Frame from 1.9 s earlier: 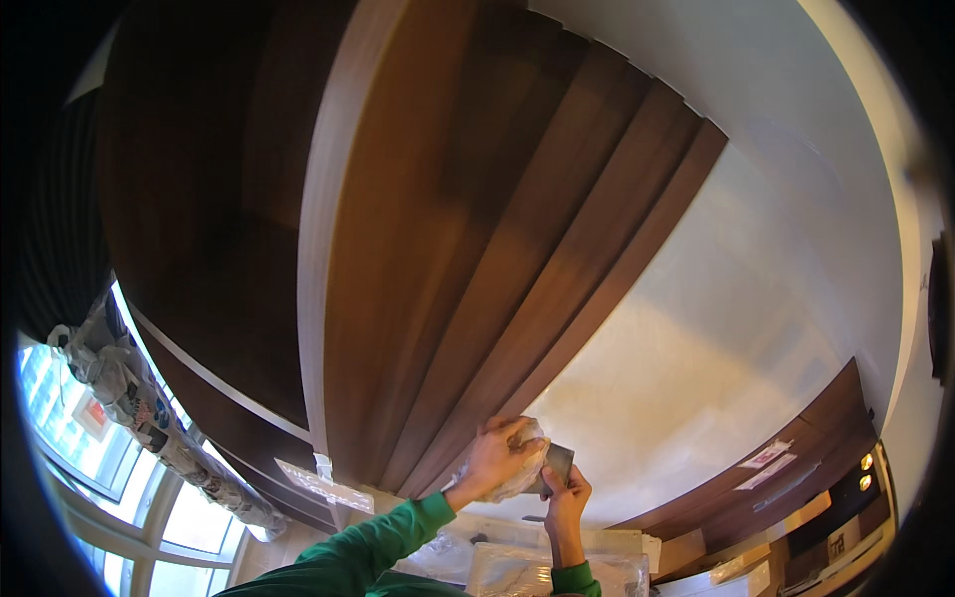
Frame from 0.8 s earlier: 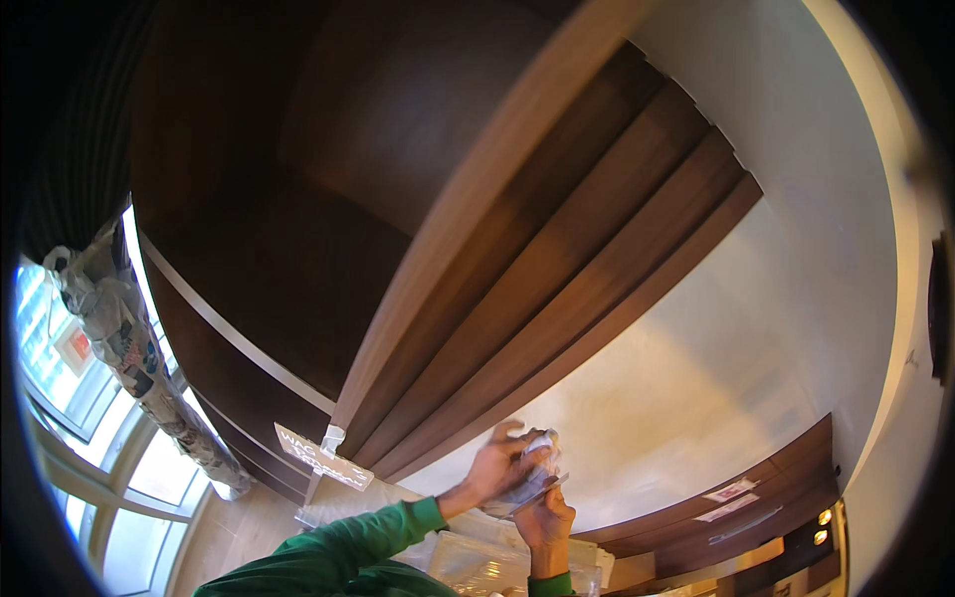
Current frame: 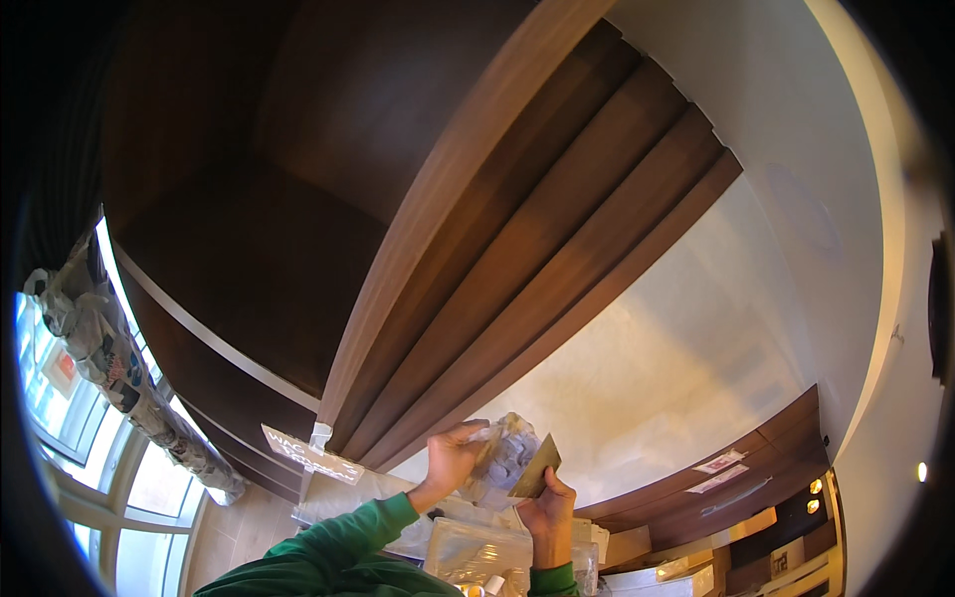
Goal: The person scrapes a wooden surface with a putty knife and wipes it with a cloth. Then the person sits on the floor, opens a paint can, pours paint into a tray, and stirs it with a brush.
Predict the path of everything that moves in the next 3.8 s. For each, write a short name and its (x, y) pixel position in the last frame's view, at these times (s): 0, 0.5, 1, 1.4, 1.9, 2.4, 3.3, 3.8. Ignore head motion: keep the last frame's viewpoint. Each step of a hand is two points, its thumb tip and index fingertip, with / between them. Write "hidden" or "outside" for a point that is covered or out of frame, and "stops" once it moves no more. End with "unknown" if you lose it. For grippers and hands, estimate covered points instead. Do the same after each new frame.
flat metal putty knife: (537, 467) (542, 453) (637, 226) (639, 197) (640, 159) (722, 354) (694, 208) (701, 166)
crumpled stained white cloth: (503, 452) (495, 423) (464, 415) (462, 411) (458, 401) (531, 306) (567, 220) (565, 221)
left hand: (483, 443)/(482, 426) (478, 443)/(487, 413) (469, 417)/(491, 386) (468, 419)/(487, 386) (457, 410)/(474, 376) (519, 318)/(539, 274) (571, 213)/(571, 214) (568, 212)/(566, 213)
right hand: (553, 467)/(537, 451) (565, 445)/(547, 414) (668, 238)/(672, 223) (597, 95)/(614, 106) (642, 176)/(653, 169) (736, 367)/(731, 360) (708, 219)/(698, 206) (706, 167)/(701, 171)

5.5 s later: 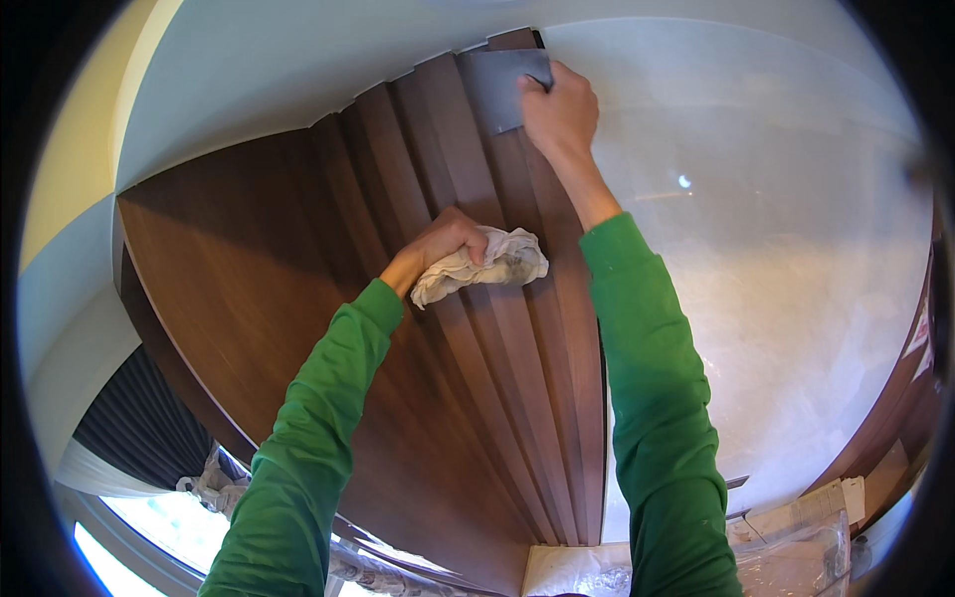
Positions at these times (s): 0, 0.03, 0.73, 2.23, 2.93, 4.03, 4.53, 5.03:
flat metal putty knife: (507, 88) (515, 91) (502, 74) (497, 75) (525, 90) (626, 527) (589, 546) (595, 529)
crumpled stained white cloth: (483, 264) (483, 264) (486, 259) (486, 258) (488, 258) (568, 459) (552, 523) (464, 506)
left hand: (476, 255)/(485, 253) (476, 255)/(485, 254) (477, 251)/(487, 249) (482, 251)/(486, 251) (483, 249)/(488, 249) (545, 428)/(592, 433) (565, 504)/(568, 486) (455, 494)/(464, 490)
right hand: (526, 75)/(537, 80) (529, 80)/(540, 84) (507, 62)/(519, 65) (511, 60)/(520, 56) (541, 81)/(548, 73) (648, 526)/(658, 504) (584, 529)/(593, 523) (609, 525)/(615, 520)

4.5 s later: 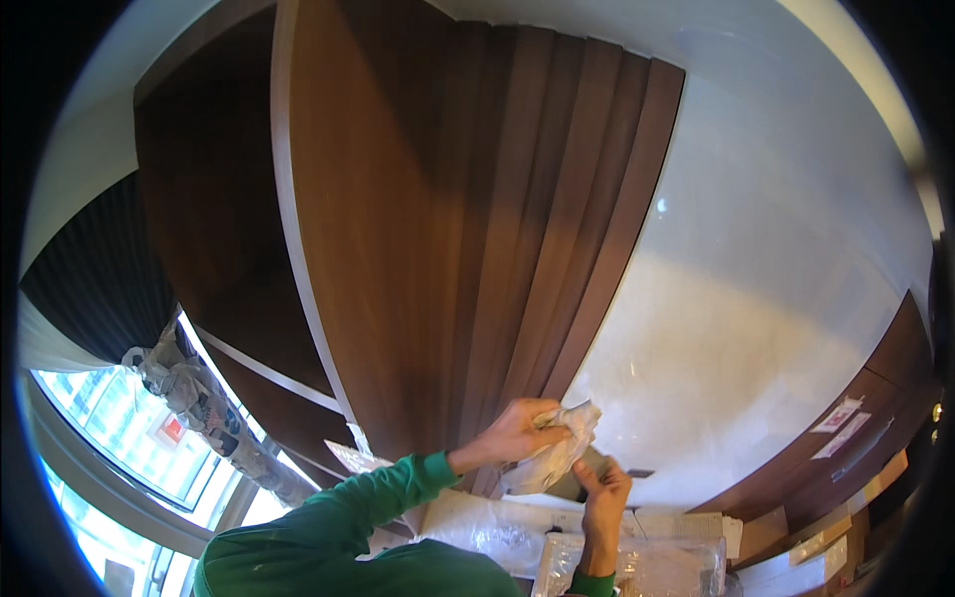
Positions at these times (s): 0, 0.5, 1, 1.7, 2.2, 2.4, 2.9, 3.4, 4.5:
flat metal putty knife: (577, 476) (579, 463) (581, 237) (522, 58) (519, 56) (519, 56) (519, 57) (522, 56) (486, 423)
crumpled stained white cloth: (549, 451) (475, 423) (383, 444) (378, 444) (377, 447) (378, 446) (376, 447) (376, 447) (382, 439)
left hand: (566, 434)/(567, 420) (473, 409)/(475, 407) (384, 434)/(379, 419) (375, 429)/(367, 422) (374, 431)/(368, 421) (375, 431)/(368, 420) (373, 433)/(368, 419) (373, 433)/(368, 420) (378, 422)/(372, 419)
right hand: (577, 460)/(581, 457) (594, 460)/(597, 458) (606, 231)/(612, 231) (525, 43)/(557, 36) (525, 44)/(549, 35) (526, 44)/(551, 35) (521, 42)/(556, 35) (527, 42)/(560, 37) (493, 406)/(500, 397)

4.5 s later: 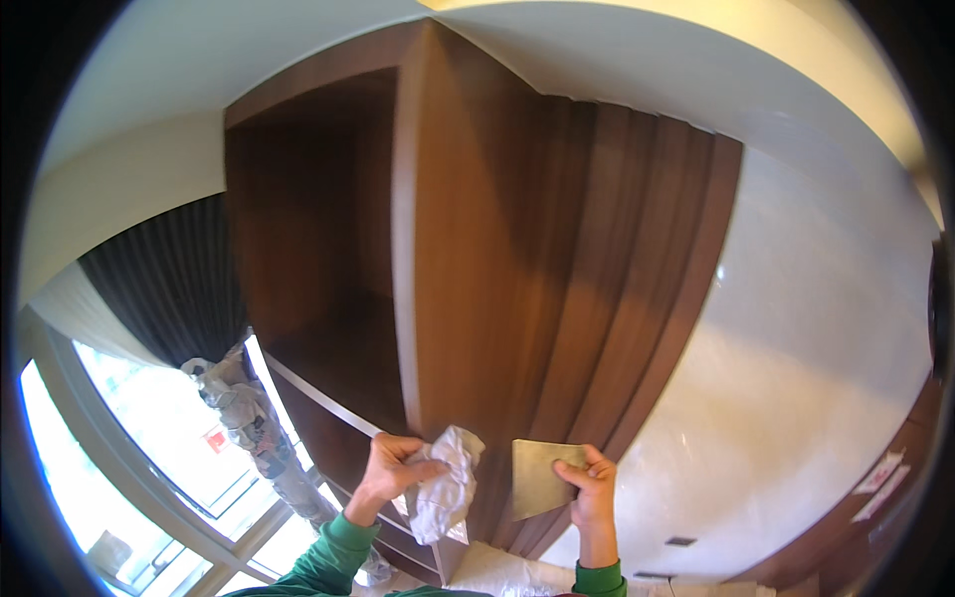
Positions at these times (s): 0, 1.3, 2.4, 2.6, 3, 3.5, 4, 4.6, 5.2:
flat metal putty knife: (546, 476) (594, 523) (578, 556) (599, 589) outside outside outside outside outside
crumpled stained white cloth: (445, 482) (374, 418) (359, 428) (329, 416) (297, 387) (332, 387) (429, 538) (443, 585) outside
left hand: (443, 467)/(436, 463) (370, 416)/(378, 388) (369, 393)/(354, 376) (348, 373)/(331, 353) (328, 335)/(319, 315) (344, 362)/(351, 337) (434, 530)/(440, 510) (449, 582)/(458, 573) (460, 596)/(461, 590)
right hand: (554, 460)/(562, 452) (614, 521)/(617, 524) (591, 556)/(594, 555) (611, 588)/(612, 595) outside outside outside outside outside

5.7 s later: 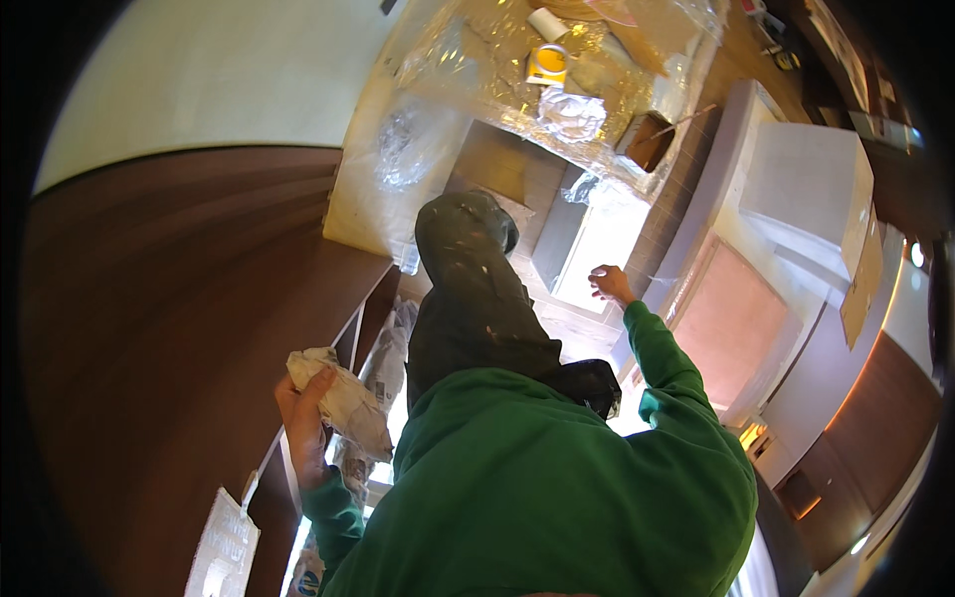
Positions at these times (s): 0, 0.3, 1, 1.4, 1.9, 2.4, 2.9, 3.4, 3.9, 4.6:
crumpled stained white cloth: (343, 400) (333, 388) (393, 320) (475, 278) (569, 368) (623, 379) (670, 358) (711, 350) (645, 230) (615, 182)
left hand: (326, 370)/(326, 360) (316, 361)/(319, 347) (372, 298)/(377, 284) (462, 264)/(459, 247) (560, 363)/(557, 346) (613, 391)/(615, 371) (656, 381)/(662, 365) (711, 368)/(723, 348) (649, 220)/(644, 208) (611, 153)/(609, 157)
right hand: (589, 276)/(590, 272) (614, 292)/(613, 290) (604, 277)/(603, 265) (579, 323)/(576, 306) (576, 386)/(589, 358) (625, 399)/(637, 370) (672, 381)/(660, 358) (721, 353)/(707, 343) (761, 295)/(752, 288) (765, 201)/(756, 197)

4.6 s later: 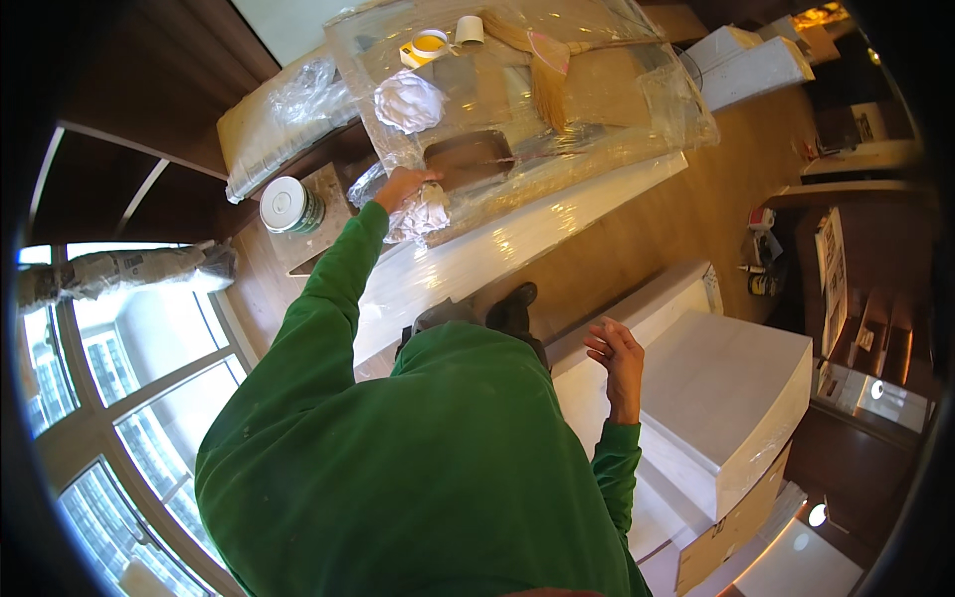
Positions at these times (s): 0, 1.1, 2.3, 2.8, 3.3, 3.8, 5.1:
crumpled stained white cloth: (421, 212) (539, 274) (587, 306) (593, 299) (591, 294) (607, 280) (642, 267)
rectangular tray of brown paint: (469, 160) (590, 210) (642, 247) (649, 241) (650, 240) (665, 229) (694, 225)
thin long-handled paintbrush: (515, 158) (654, 240) (695, 346) (706, 340) (678, 323) (719, 352) (733, 363)
left hand: (436, 174)/(434, 182) (553, 227)/(543, 217) (609, 275)/(601, 251) (617, 268)/(607, 246) (615, 258)/(608, 240) (633, 243)/(620, 234) (670, 233)/(656, 227)
right hand: (612, 326)/(603, 321) (672, 238)/(666, 231) (697, 331)/(697, 322) (704, 324)/(704, 315) (694, 318)/(694, 307) (726, 369)/(728, 354) (736, 379)/(739, 367)

